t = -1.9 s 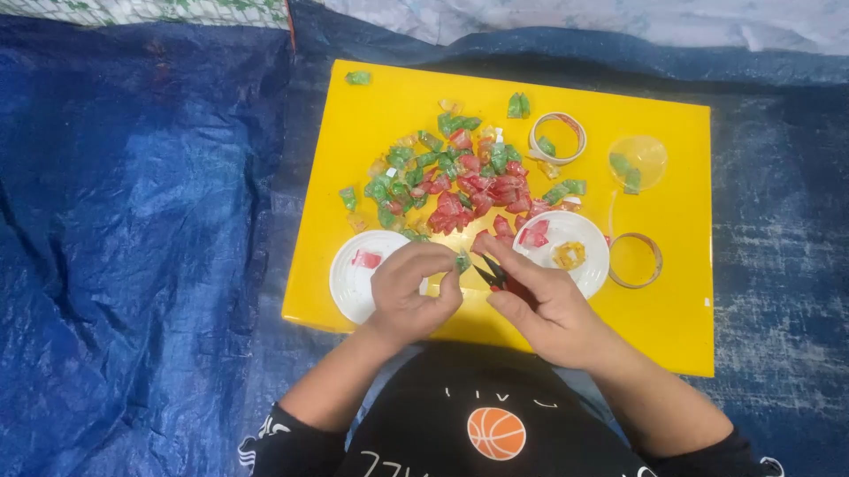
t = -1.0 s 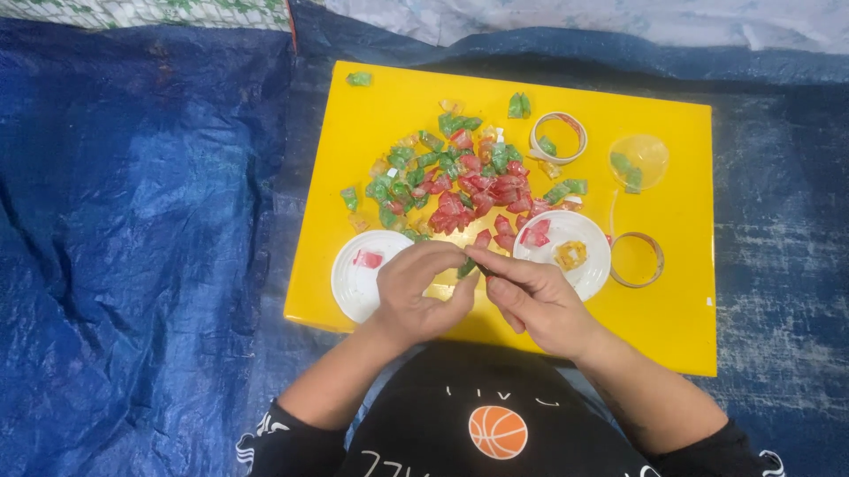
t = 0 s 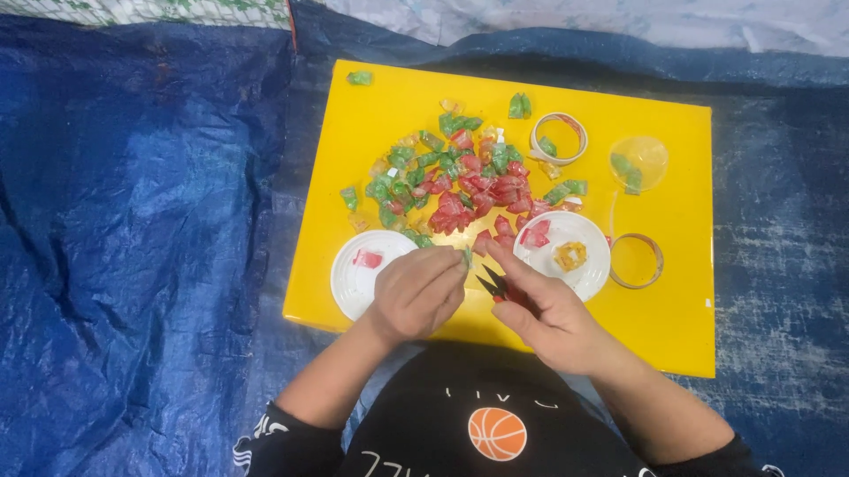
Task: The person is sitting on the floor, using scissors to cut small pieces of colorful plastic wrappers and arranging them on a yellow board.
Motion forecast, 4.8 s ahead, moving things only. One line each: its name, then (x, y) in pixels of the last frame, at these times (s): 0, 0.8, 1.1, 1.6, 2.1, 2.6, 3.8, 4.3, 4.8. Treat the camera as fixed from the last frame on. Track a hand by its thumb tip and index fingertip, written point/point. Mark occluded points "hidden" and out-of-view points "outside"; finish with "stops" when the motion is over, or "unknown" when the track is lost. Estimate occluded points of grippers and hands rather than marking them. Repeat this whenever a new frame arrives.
red-handled thread snips: (505, 291) (505, 291) (505, 290) (523, 301) (523, 307) (511, 284) (523, 311) (585, 271) (518, 291)
green plastic wrapper piece: (467, 256) (469, 251) (476, 242) (478, 257) (479, 269) (472, 253) (484, 260) (432, 270) (463, 258)
left hand: (461, 268)/(465, 266) (481, 278)/(466, 259) (467, 255)/(469, 238) (472, 263)/(477, 249) (462, 267)/(475, 267) (463, 262)/(467, 256) (476, 266)/(474, 273) (417, 280)/(424, 280) (447, 254)/(451, 251)
right hand: (506, 308)/(492, 239) (501, 297)/(473, 261) (504, 294)/(479, 261) (520, 276)/(485, 247) (521, 281)/(491, 247) (509, 302)/(504, 239) (518, 283)/(491, 249) (590, 237)/(579, 197) (501, 309)/(487, 244)

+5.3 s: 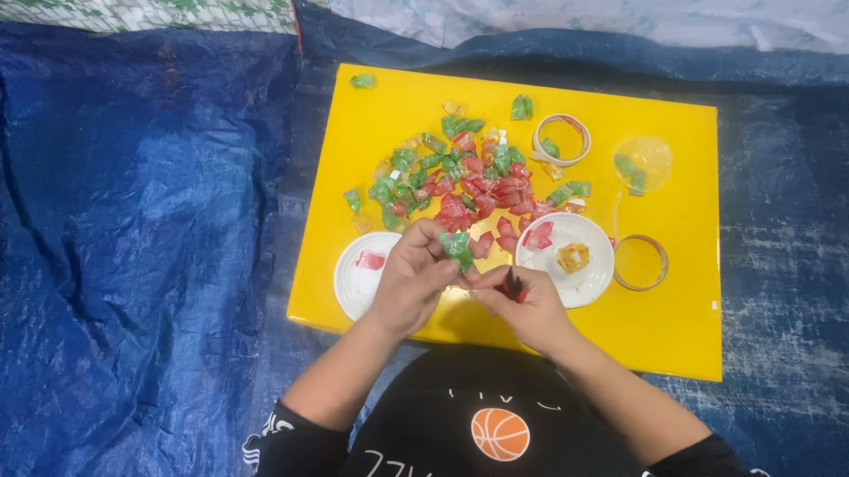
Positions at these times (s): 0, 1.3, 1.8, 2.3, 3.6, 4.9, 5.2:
red-handled thread snips: (513, 285) (490, 301) (520, 257) (540, 247) (519, 308) (518, 308) (510, 308)
green plastic wrapper piece: (456, 249) (448, 238) (459, 257) (473, 277) (462, 250) (468, 242) (472, 239)
left hand: (455, 261)/(448, 240) (433, 230)/(448, 226) (446, 236)/(459, 245) (467, 281)/(472, 268) (457, 266)/(473, 259) (469, 258)/(477, 248) (473, 260)/(476, 251)
right hand: (478, 295)/(477, 289) (468, 308)/(477, 304) (477, 250)/(473, 243) (511, 228)/(501, 231) (518, 293)/(484, 256) (513, 287)/(486, 252) (503, 292)/(480, 254)

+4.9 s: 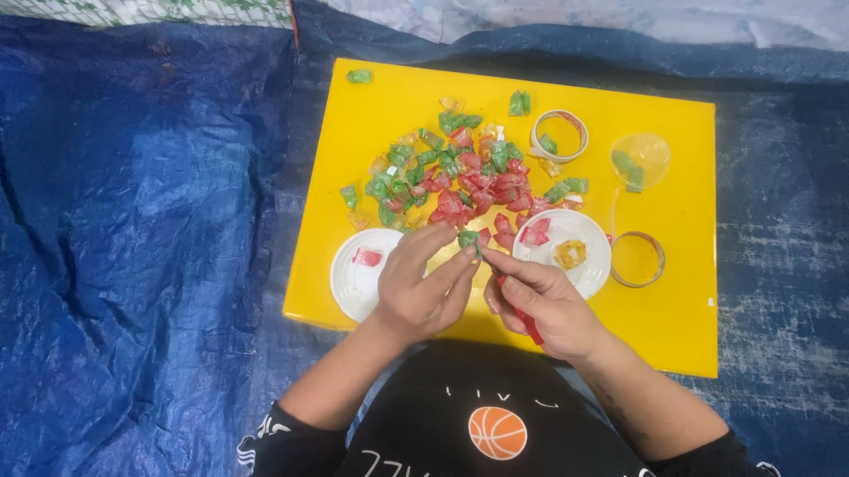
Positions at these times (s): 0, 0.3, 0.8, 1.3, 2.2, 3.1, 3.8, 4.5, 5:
red-handled thread snips: (519, 307) (511, 308) (511, 309) (504, 272) (501, 277) (502, 274) (504, 282) (513, 309) (518, 310)
green plastic wrapper piece: (468, 241) (472, 238) (480, 240) (480, 242) (473, 242) (469, 258) (479, 268) (477, 269) (483, 262)
left hand: (469, 257)/(477, 247) (473, 260)/(477, 251) (466, 259)/(473, 253) (457, 250)/(466, 244) (461, 253)/(464, 241) (463, 254)/(465, 242) (471, 266)/(469, 256) (466, 273)/(463, 267) (471, 277)/(468, 258)
right hand: (514, 286)/(486, 251) (504, 291)/(480, 254) (502, 288)/(481, 252) (497, 285)/(491, 233) (491, 286)/(478, 236) (497, 292)/(480, 245) (502, 284)/(477, 252) (505, 288)/(476, 257) (509, 281)/(484, 247)

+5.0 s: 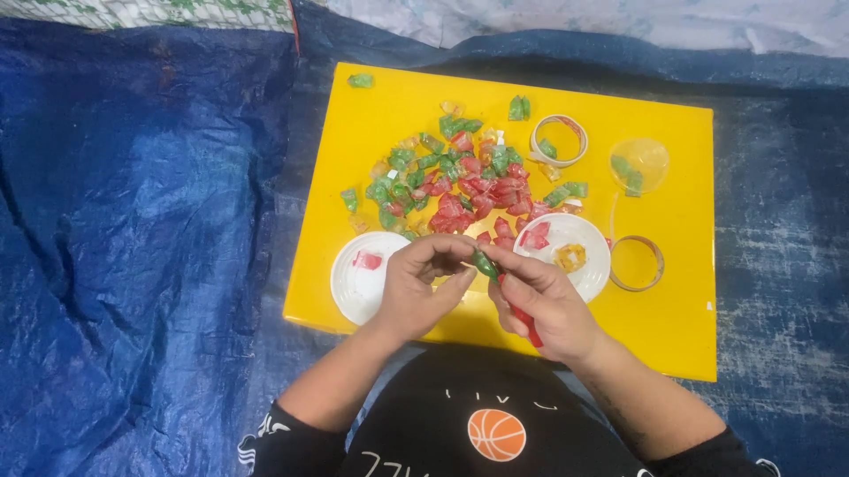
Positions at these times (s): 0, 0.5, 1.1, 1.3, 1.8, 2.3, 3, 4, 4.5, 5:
red-handled thread snips: (519, 310) (512, 305) (511, 277) (509, 272) (499, 270) (497, 256) (504, 280) (515, 274) (506, 279) (504, 279)
green plastic wrapper piece: (484, 262) (478, 267) (478, 254) (477, 256) (479, 261) (474, 256) stops
left hand: (472, 277)/(469, 258) (472, 273)/(474, 249) (466, 259)/(464, 250) (466, 257)/(466, 250) (465, 264)/(466, 258) (470, 262)/(463, 249) (459, 257)/(453, 218) (469, 269)/(457, 224) stops
right hand: (510, 281)/(486, 247) (504, 290)/(479, 254) (493, 292)/(494, 244) (495, 278)/(485, 240) (497, 277)/(471, 246) (506, 267)/(485, 235) (500, 291)/(486, 246) (514, 285)/(496, 234) (501, 287)/(481, 246) (504, 284)/(480, 251)

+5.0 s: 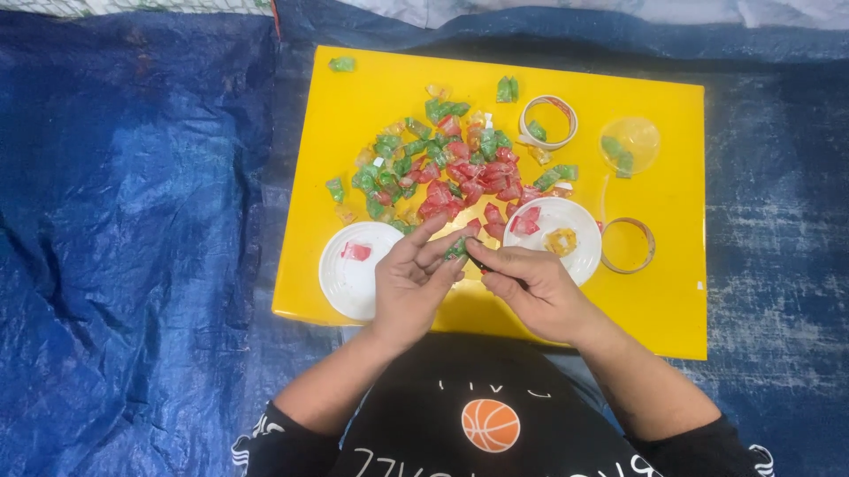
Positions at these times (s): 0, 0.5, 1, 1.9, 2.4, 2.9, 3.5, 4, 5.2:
red-handled thread snips: (494, 270) (495, 270) (495, 270) (516, 288) (502, 274) (466, 309) (486, 290) (486, 291) (516, 253)
green plastic wrapper piece: (456, 248) (454, 248) (456, 248) (463, 251) (462, 243) (450, 263) (390, 262) (345, 261) (345, 261)
bunch of red wrapper pieces: (440, 201) (440, 201) (440, 201) (440, 201) (440, 201) (440, 201) (440, 201) (419, 203) (451, 227)
left hand: (461, 266)/(443, 213) (461, 263)/(440, 209) (460, 265)/(444, 215) (462, 270)/(449, 224) (469, 261)/(464, 227) (440, 268)/(438, 256) (411, 229)/(408, 218) (430, 208)/(427, 197) (458, 243)/(457, 222)
right hand: (493, 276)/(468, 242) (493, 282)/(470, 241) (491, 281)/(469, 239) (511, 272)/(476, 247) (494, 289)/(481, 237) (456, 322)/(443, 283) (476, 302)/(474, 262) (474, 301)/(475, 262) (481, 257)/(501, 234)

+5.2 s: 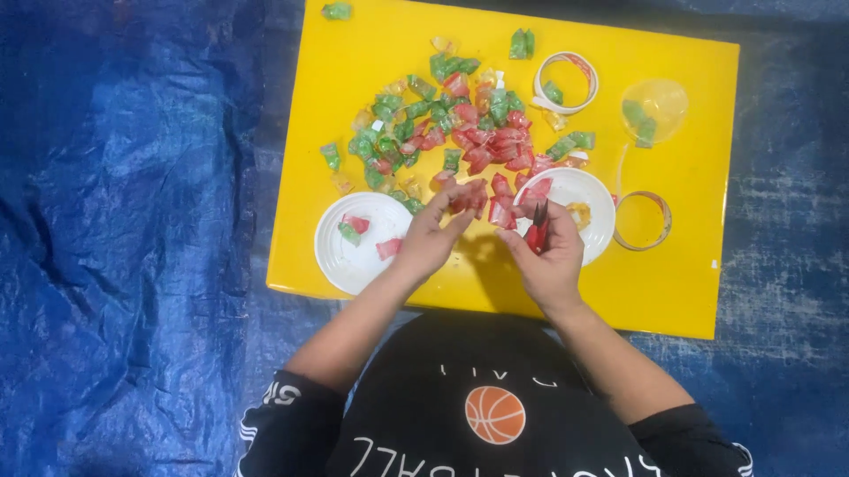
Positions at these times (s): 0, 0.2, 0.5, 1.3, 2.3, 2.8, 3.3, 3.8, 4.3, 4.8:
red-handled thread snips: (537, 229) (543, 240) (543, 262) (548, 266) (506, 259) (511, 263) (521, 284) (511, 265) (516, 268) (519, 269)
red plastic wrapper piece: (501, 212) (505, 221) (510, 240) (505, 246) (484, 227) (479, 230) (479, 232) (475, 230) (480, 231) (480, 237)
left hand: (472, 214)/(473, 190) (487, 242)/(490, 220) (497, 264)/(503, 232) (484, 256)/(487, 248) (480, 251)/(478, 242) (478, 255)/(478, 245) (478, 254)/(476, 248) (471, 250)/(469, 245) (472, 250)/(473, 246) (480, 255)/(477, 248)
right hand: (498, 231)/(522, 207) (503, 237)/(529, 213) (505, 255)/(530, 232) (513, 260)/(528, 235) (506, 271)/(490, 223) (513, 268)/(487, 235) (515, 255)/(489, 226) (506, 279)/(496, 224) (517, 278)/(495, 231) (516, 269)/(487, 235)

